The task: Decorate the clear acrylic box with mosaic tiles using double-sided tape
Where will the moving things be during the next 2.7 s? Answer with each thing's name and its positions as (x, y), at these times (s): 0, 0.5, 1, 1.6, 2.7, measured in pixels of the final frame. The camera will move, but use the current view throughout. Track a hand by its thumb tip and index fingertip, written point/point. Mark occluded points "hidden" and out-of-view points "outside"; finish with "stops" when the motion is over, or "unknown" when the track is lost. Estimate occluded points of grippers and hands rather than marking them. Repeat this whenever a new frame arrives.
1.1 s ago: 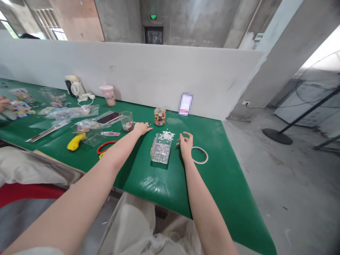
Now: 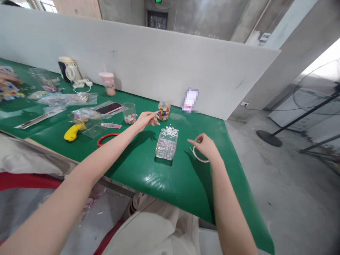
roll of white double-sided tape: (202, 154) (203, 162) (203, 164) (199, 148) (218, 99)
left hand: (159, 115)/(159, 117) (159, 114)/(161, 116) (162, 113)/(164, 122) (158, 116)/(160, 119) (182, 88)/(179, 93)
right hand: (188, 141)/(194, 142) (189, 155)/(192, 154) (193, 156)/(195, 158) (200, 142)/(196, 148) (199, 113)/(195, 109)

